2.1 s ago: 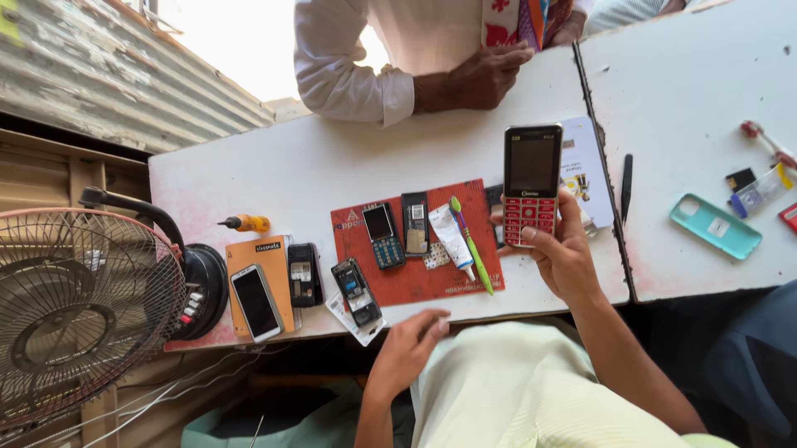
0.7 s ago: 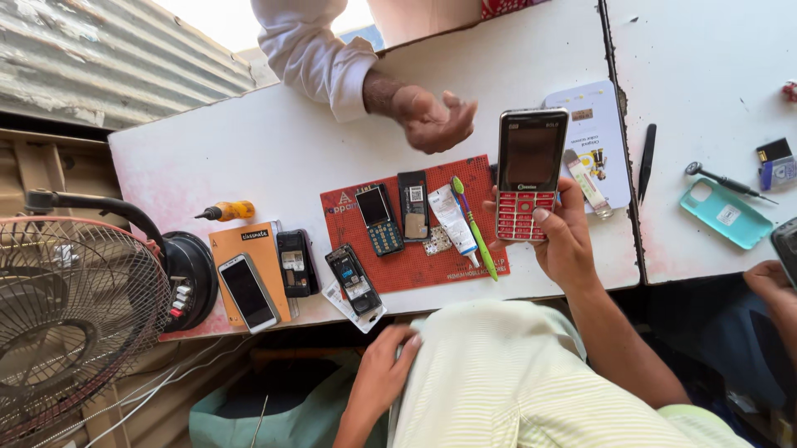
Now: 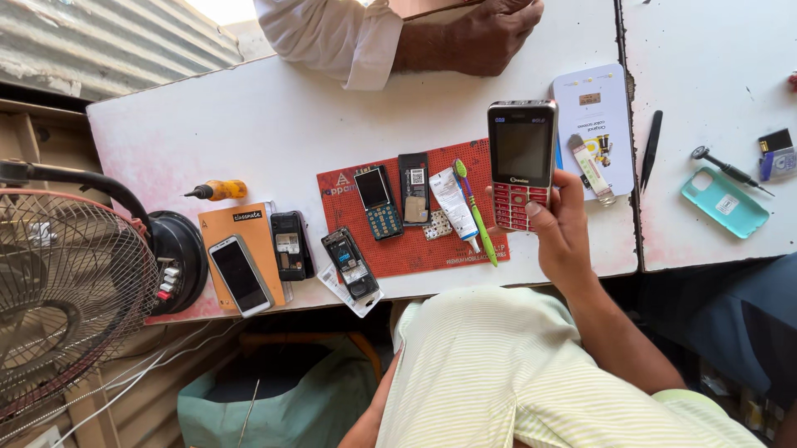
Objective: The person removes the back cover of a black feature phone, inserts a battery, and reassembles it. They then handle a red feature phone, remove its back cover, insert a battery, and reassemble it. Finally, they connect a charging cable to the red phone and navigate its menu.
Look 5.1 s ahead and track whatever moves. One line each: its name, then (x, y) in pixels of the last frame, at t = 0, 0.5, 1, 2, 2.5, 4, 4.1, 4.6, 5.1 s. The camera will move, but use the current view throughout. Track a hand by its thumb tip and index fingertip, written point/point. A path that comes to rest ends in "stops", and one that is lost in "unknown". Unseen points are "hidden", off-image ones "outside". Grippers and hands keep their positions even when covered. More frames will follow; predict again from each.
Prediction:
red keypad feature phone: (522, 167) (502, 176) (484, 185) (491, 188) (506, 189) (497, 212) (494, 213) (482, 225) (428, 277)
red phone back cover with black inside: hidden hidden hidden hidden (500, 190) hidden hidden hidden (432, 279)
right hand: (531, 204)/(538, 174) (517, 216)/(527, 185) (503, 220)/(512, 188) (510, 215)/(501, 191) (534, 206)/(491, 197) (517, 238)/(499, 207) (515, 240)/(500, 213) (496, 261)/(496, 223) (460, 326)/(447, 274)

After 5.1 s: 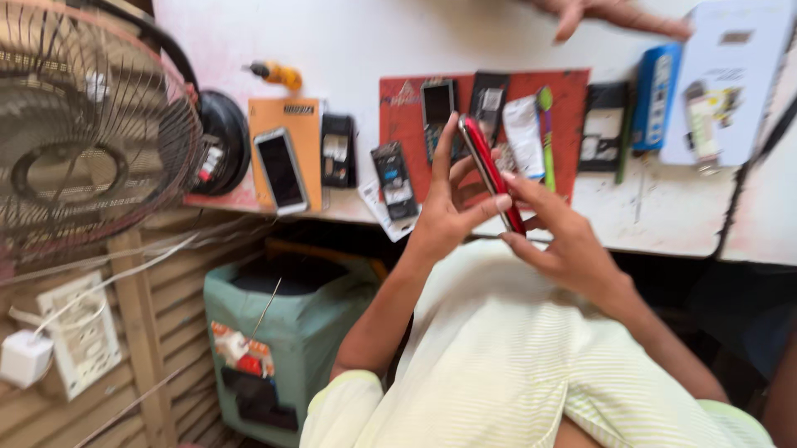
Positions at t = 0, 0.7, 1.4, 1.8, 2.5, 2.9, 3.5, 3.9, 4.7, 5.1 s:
red keypad feature phone: (488, 175) (469, 215) (464, 272) (455, 274) (456, 266) (443, 253) (429, 241) (437, 247) (399, 313) (369, 329)
red phone back cover with black inside: (496, 174) (486, 200) (490, 250) (483, 249) (488, 237) (561, 194) (589, 155) stops
red phone battery: hidden hidden hidden hidden hidden (451, 271) (432, 265) (442, 269) (400, 335) (366, 350)
left hand: (505, 203)/(450, 118) (482, 237)/(426, 161) (480, 292)/(427, 216) (458, 288)/(423, 217) (458, 280)/(432, 208) (434, 266)/(426, 191) (420, 237)/(434, 205) (422, 240)/(440, 217) (382, 301)/(394, 269) (353, 317)/(374, 290)
right hand: (508, 237)/(511, 177) (515, 280)/(493, 217) (504, 327)/(483, 264) (487, 340)/(467, 277) (493, 328)/(466, 298) (538, 273)/(572, 240) (550, 230)/(572, 200) (488, 261)/(481, 247) (402, 307)/(404, 303) (375, 331)/(378, 325)

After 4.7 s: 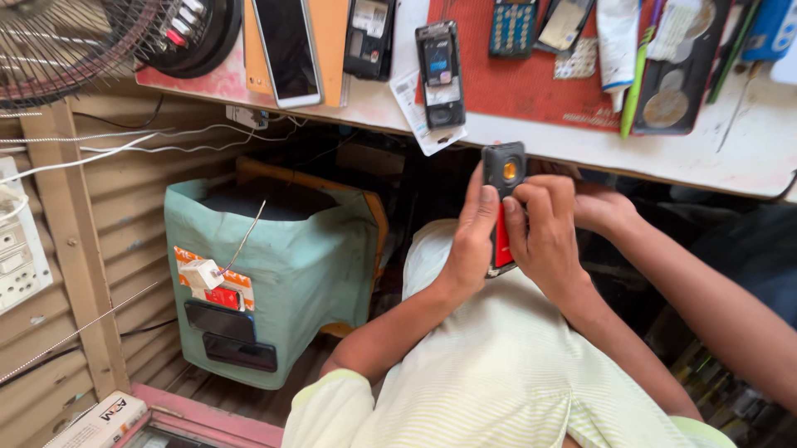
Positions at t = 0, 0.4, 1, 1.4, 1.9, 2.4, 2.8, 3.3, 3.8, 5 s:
red keypad feature phone: (503, 207) (455, 226) (402, 203) (407, 199) (407, 205) (401, 208) (388, 219) (357, 230) (318, 230) (350, 206)
red phone battery: (502, 235) (458, 250) (482, 238) (520, 221) (524, 227) (506, 228) (483, 214) (467, 123) hidden (471, 133)
black phone battery with blue label: (438, 66) (438, 66) (438, 66) (438, 66) (438, 66) (438, 66) (438, 66) (438, 66) (448, 62) (459, 212)
left hand: (487, 186)/(496, 149) (439, 208)/(465, 176) (369, 180)/(412, 174) (374, 176)/(418, 167) (375, 183)/(416, 170) (368, 186)/(415, 179) (358, 198)/(410, 195) (325, 211)/(376, 205) (277, 217)/(324, 198) (333, 248)/(346, 181)
right hand: (509, 198)/(516, 191) (468, 227)/(473, 221) (484, 236)/(504, 222) (510, 224)/(523, 188) (519, 230)/(520, 207) (495, 234)/(508, 214) (463, 229)/(502, 208) (455, 151)/(459, 137) (395, 111)/(392, 67) (391, 247)/(394, 216)

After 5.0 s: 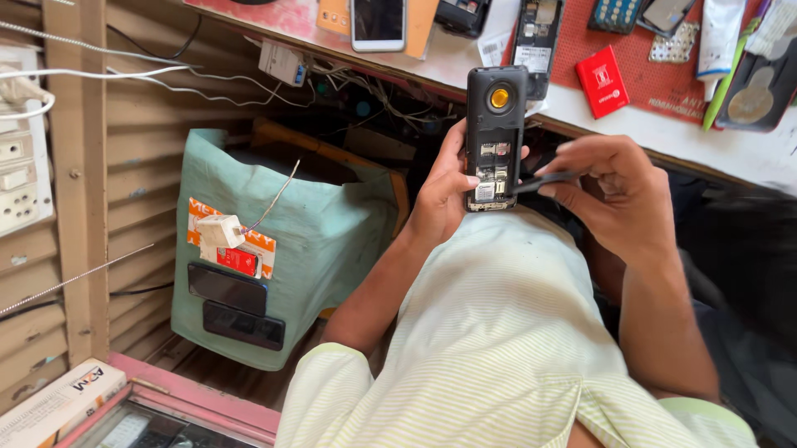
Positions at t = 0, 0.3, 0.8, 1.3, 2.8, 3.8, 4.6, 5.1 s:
red keypad feature phone: (494, 139) (514, 151) (517, 154) (515, 146) (538, 174) (552, 160) (551, 170) (554, 170)
black phone battery with blue label: (543, 183) (510, 192) (512, 203) (509, 201) (524, 219) hidden hidden hidden
left hand: (471, 183)/(486, 113) (503, 207)/(500, 128) (506, 207)/(500, 133) (508, 199)/(497, 132) (518, 170)/(533, 142) (552, 183)/(555, 161) (553, 192)/(557, 172) (554, 191)/(559, 171)
right hand: (549, 185)/(567, 147) (526, 196)/(530, 170) (523, 197)/(523, 175) (520, 190)/(522, 168) (529, 244)/(552, 187) (581, 198)/(575, 169) (580, 199)/(569, 180) (584, 198)/(573, 180)

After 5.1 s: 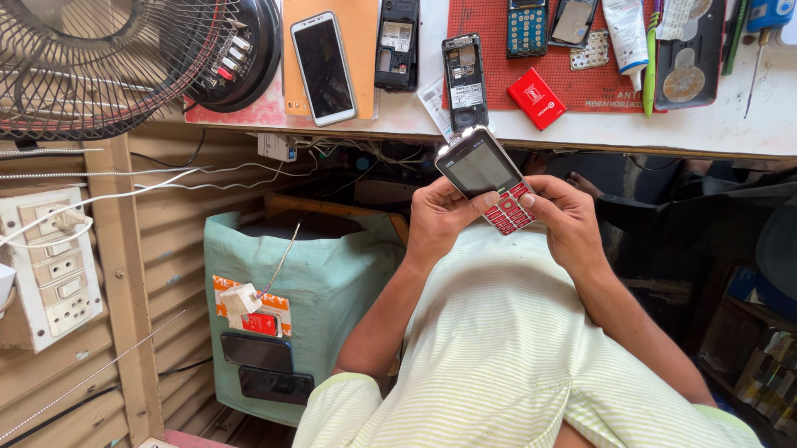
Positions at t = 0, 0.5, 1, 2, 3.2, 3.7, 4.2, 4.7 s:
red keypad feature phone: (491, 180) (493, 181) (493, 189) (491, 190) (506, 235) (451, 171) (423, 159) (444, 164)
left hand: (491, 199)/(491, 181) (494, 200)/(494, 182) (495, 207)/(495, 189) (489, 207)/(492, 191) (493, 255)/(498, 241) (432, 182)/(447, 172) (411, 166)/(425, 158) (429, 169)/(443, 162)
right hand: (527, 199)/(517, 184) (529, 200)/(519, 186) (530, 207)/(519, 193) (528, 207)/(515, 194) (517, 246)/(506, 238) (534, 187)/(517, 180) (541, 195)/(524, 192) (532, 226)/(540, 179)

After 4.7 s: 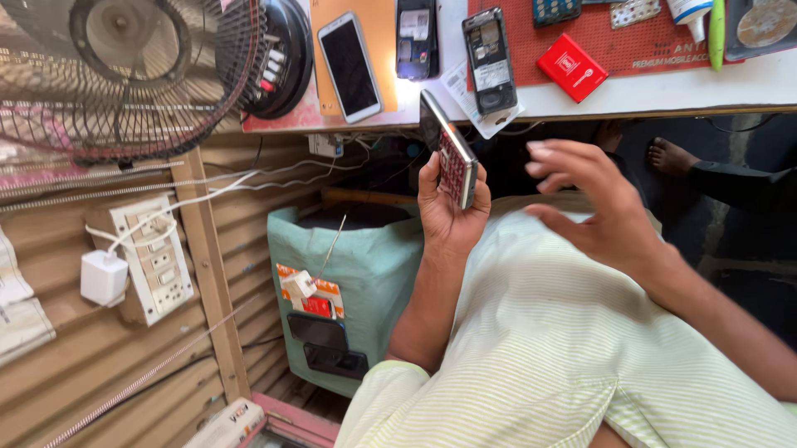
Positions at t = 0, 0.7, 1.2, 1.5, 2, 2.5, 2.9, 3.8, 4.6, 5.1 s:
red keypad feature phone: (448, 149) (413, 199) (426, 184) (470, 170) (561, 174) (575, 199) (573, 235) (590, 261) (595, 245) (596, 245)
left hand: (433, 157)/(446, 148) (406, 211)/(416, 198) (432, 198)/(431, 194) (478, 182)/(473, 176) (569, 182)/(570, 187) (580, 205)/(581, 205) (574, 243)/(573, 234) (587, 268)/(589, 258) (594, 256)/(594, 252) (596, 256)/(595, 253)
right hand: (532, 209)/(537, 158) (444, 226)/(411, 198) (500, 193)/(473, 172) (525, 162)/(505, 148) (520, 142)/(509, 136) (547, 154)/(537, 152) (597, 233)/(589, 221) (613, 272)/(612, 262) (612, 254)/(604, 245) (612, 252)/(605, 243)

